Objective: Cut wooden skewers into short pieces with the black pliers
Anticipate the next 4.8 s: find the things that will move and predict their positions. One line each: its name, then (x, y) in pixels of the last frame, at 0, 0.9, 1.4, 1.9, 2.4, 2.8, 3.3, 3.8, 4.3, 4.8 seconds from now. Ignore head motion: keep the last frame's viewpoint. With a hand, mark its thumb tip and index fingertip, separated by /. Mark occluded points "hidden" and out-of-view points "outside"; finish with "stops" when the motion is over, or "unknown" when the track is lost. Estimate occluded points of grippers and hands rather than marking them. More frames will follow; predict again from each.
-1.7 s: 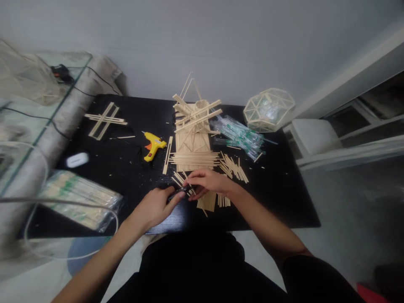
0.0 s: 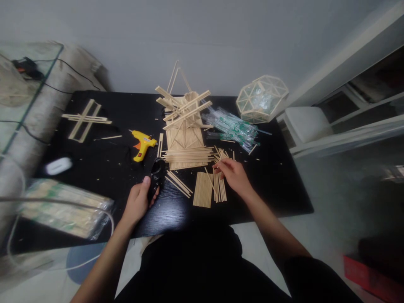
loose bunch of cut skewer pieces: (220, 187) (220, 187) (220, 187) (220, 187) (220, 187) (220, 187) (220, 187) (216, 185) (212, 185) (209, 184)
right hand: (216, 162)/(216, 167) (225, 164)/(224, 160) (212, 178)/(211, 177) (215, 181)/(213, 179) (218, 177)/(215, 175) (215, 178)/(213, 174) (201, 191)/(197, 186) (216, 183)/(217, 177) (213, 183)/(212, 178) (201, 182)/(197, 179)

